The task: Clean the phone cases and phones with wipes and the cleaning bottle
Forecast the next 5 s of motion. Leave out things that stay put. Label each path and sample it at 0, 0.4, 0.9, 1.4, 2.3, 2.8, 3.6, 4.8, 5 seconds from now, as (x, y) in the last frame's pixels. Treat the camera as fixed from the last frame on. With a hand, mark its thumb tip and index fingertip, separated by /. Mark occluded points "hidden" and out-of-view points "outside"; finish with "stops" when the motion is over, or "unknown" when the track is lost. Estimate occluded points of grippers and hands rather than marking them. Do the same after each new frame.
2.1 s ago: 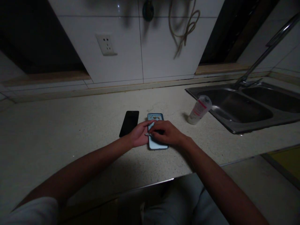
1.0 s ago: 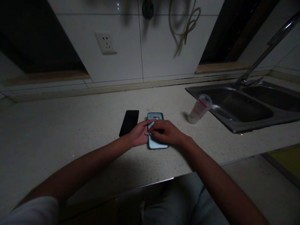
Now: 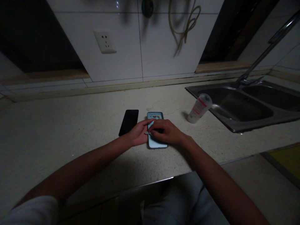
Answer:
small white wipe: (148, 133) (148, 133) (147, 135) (146, 140) (157, 118) (151, 116) hidden hidden hidden
left hand: (155, 121)/(161, 118) (155, 121)/(160, 118) (155, 121)/(160, 118) (153, 120)/(159, 120) (156, 120)/(162, 121) (154, 119)/(163, 121) (149, 115)/(161, 118) (153, 118)/(159, 120) (151, 117)/(159, 119)
right hand: (152, 133)/(150, 135) (152, 132)/(150, 135) (151, 135)/(149, 138) (151, 142)/(146, 144) (158, 118)/(157, 120) (154, 120)/(148, 117) (156, 153)/(149, 152) (151, 118)/(146, 117) (151, 123)/(147, 122)

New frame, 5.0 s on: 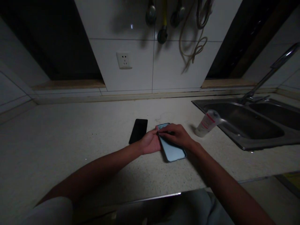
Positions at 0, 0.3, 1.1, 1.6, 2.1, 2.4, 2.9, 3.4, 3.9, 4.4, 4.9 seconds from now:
light blue cartoon phone case: (171, 143) (170, 140) (153, 145) (155, 135) (165, 144) (164, 143) (161, 140) (162, 142) (161, 144) (158, 137) (158, 138)
small white wipe: hidden (175, 128) (163, 130) (168, 127) (167, 123) (157, 123) (158, 130) (167, 126) (159, 126) (158, 137) (157, 138)
left hand: (161, 128)/(168, 130) (158, 125)/(167, 127) (163, 129)/(164, 140) (152, 119)/(165, 124) (163, 127)/(174, 134) (159, 128)/(169, 131) (157, 126)/(168, 127) (158, 125)/(170, 131) (159, 126)/(169, 132) (154, 124)/(165, 125) (154, 123)/(166, 125)
right hand: (162, 134)/(158, 133) (175, 121)/(175, 118) (162, 130)/(159, 123) (167, 124)/(165, 120) (170, 123)/(166, 122) (164, 130)/(156, 127) (165, 140)/(158, 141) (171, 129)/(167, 129) (164, 133)/(158, 135) (165, 143)/(160, 147) (166, 138)/(160, 140)

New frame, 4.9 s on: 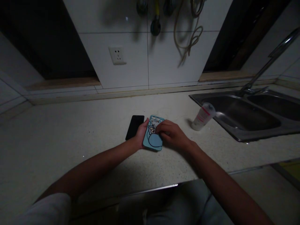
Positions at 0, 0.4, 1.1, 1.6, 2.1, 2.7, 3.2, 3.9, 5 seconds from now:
light blue cartoon phone case: (154, 133) (154, 132) (155, 133) (154, 133) (155, 134) (155, 133) (156, 134) (158, 138) (156, 141)
small white wipe: (152, 133) (151, 134) (160, 133) (160, 131) (163, 129) (165, 126) (165, 129) (168, 128) hidden
left hand: (150, 119)/(161, 120) (151, 119)/(165, 123) (151, 120)/(163, 120) (153, 120)/(164, 120) (153, 121)/(164, 121) (155, 119)/(165, 122) (159, 121)/(163, 124) (168, 128)/(165, 126) (169, 131)/(165, 131)
right hand: (161, 133)/(156, 135) (155, 145)/(149, 149) (164, 131)/(158, 132) (164, 126)/(159, 125) (166, 122)/(164, 123) (169, 117)/(167, 118) (168, 117)/(165, 118) (169, 117)/(166, 117) (170, 116)/(167, 116)

